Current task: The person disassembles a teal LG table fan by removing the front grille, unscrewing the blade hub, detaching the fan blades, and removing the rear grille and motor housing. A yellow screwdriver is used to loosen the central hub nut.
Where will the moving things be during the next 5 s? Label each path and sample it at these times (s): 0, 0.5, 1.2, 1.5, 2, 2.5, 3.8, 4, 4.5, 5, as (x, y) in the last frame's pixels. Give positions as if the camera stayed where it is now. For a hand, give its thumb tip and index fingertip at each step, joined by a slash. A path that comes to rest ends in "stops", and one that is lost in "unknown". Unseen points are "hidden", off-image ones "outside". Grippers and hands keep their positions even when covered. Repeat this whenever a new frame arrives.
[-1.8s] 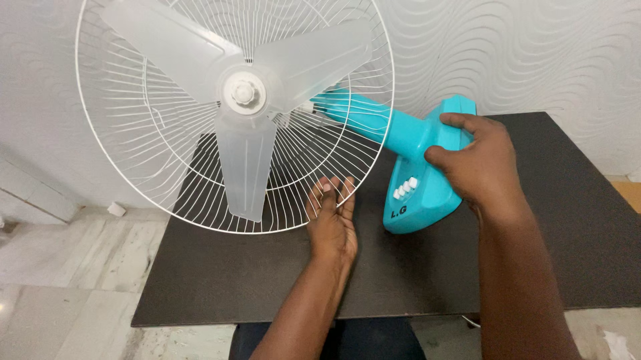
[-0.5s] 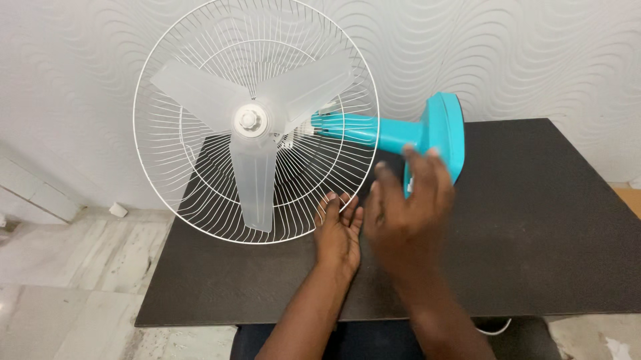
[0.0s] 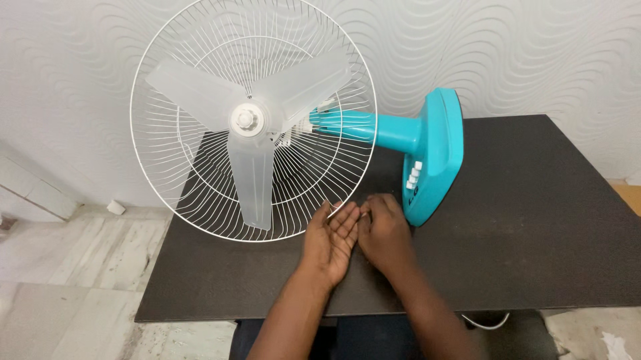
white plastic hub nut: (245, 120) (241, 122) (241, 110) (242, 114) (247, 114) (243, 113) (244, 123) (248, 123) (251, 126) (250, 133)
yellow screwdriver: hidden hidden hidden (302, 218) (337, 231) (344, 228) (347, 217) (346, 217) (341, 215) (348, 223)
left hand: (325, 202)/(344, 202) (253, 238)/(271, 249) (247, 236)/(257, 241) (250, 238)/(260, 244) (260, 234)/(268, 245) (254, 234)/(264, 243) (274, 240)/(269, 241) (280, 238)/(274, 238) (292, 241)/(284, 242) (292, 246)/(285, 247)
right hand: (365, 213)/(366, 205) (299, 208)/(300, 173) (273, 217)/(266, 186) (300, 240)/(299, 196) (329, 251)/(331, 211) (340, 251)/(329, 212) (352, 236)/(340, 228) (354, 237)/(342, 228) (348, 235)/(345, 227) (359, 214)/(356, 223)

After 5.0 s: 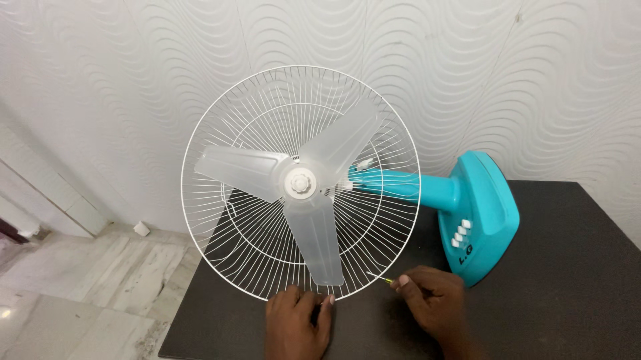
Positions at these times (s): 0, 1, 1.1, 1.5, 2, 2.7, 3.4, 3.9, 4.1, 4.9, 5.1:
yellow screwdriver: (390, 282) (347, 238) (340, 219) (336, 226) (340, 224) (342, 222) (341, 224) (354, 203) (351, 210) (337, 276) (337, 276)
left hand: (330, 300)/(322, 298) (304, 228)/(294, 234) (303, 219)/(287, 206) (307, 199)/(298, 177) (313, 194)/(298, 179) (317, 195)/(298, 179) (316, 178)/(290, 200) (316, 187)/(289, 207) (303, 209)/(290, 211) (298, 223)/(289, 215) (293, 224)/(283, 219)
right hand: (402, 274)/(397, 283) (346, 237)/(346, 223) (328, 232)/(334, 210) (324, 219)/(335, 196) (327, 217)/(322, 218) (328, 219)/(322, 214) (327, 220)/(322, 219) (350, 210)/(343, 207) (348, 210)/(345, 209) (324, 230)/(331, 210) (329, 225)/(331, 205)

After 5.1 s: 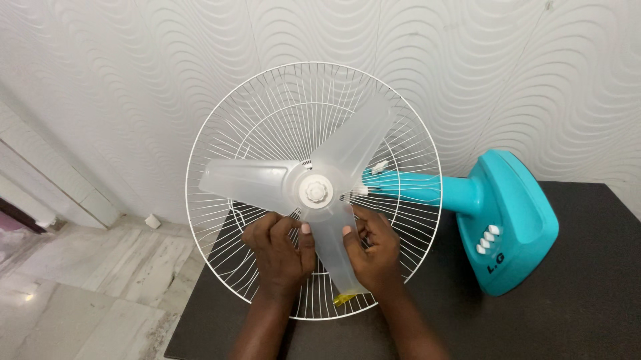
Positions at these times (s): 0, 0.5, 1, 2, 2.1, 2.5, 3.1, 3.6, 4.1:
left hand: (306, 226)/(295, 220) (303, 223)/(282, 201) (312, 226)/(289, 214) (289, 221)/(297, 240) (289, 223)/(297, 238) (288, 223)/(288, 241) stops
right hand: (344, 228)/(347, 206) (361, 219)/(372, 203) (351, 222)/(360, 201) (357, 218)/(363, 208) (357, 219)/(362, 211) (330, 212)/(341, 207) (306, 177)/(331, 192) (308, 208)/(329, 196) (309, 215)/(325, 180)

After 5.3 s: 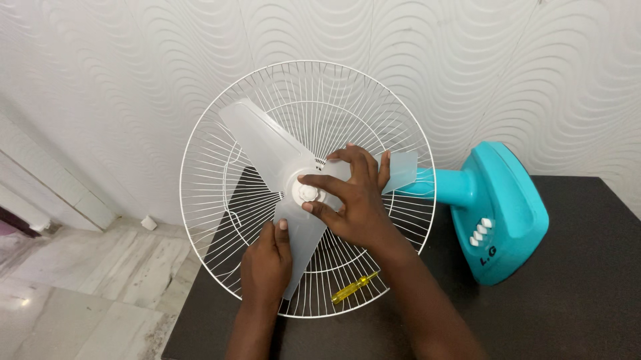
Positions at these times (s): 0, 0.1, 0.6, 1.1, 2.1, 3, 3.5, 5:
right hand: (303, 210)/(306, 184) (302, 209)/(308, 185) (297, 204)/(318, 184) (310, 210)/(317, 182) (306, 211)/(314, 182) (300, 220)/(319, 184) (304, 216)/(327, 188) (306, 216)/(330, 187)

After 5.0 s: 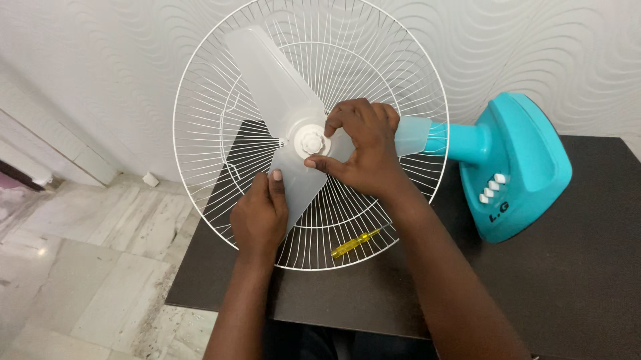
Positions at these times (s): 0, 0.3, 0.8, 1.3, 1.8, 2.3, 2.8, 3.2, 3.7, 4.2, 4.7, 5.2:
left hand: (277, 173)/(274, 196) (282, 174)/(266, 163) (306, 168)/(298, 134) (308, 170)/(298, 138) (308, 174)/(295, 143) (307, 177)/(295, 150) stops

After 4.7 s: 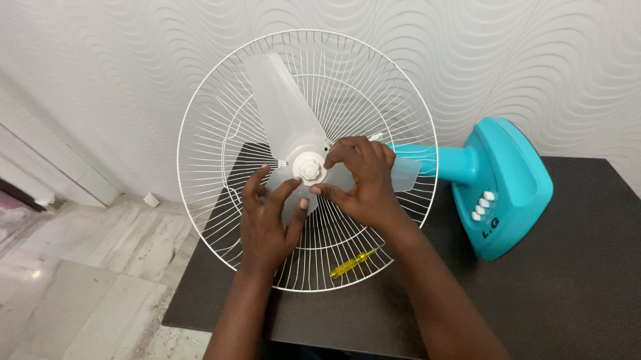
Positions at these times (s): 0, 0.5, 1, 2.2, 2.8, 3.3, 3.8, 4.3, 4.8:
left hand: (305, 201)/(294, 180) (305, 200)/(294, 177) (305, 200)/(293, 176) (305, 200)/(281, 176) (305, 200)/(278, 173) (305, 200)/(285, 176) stops

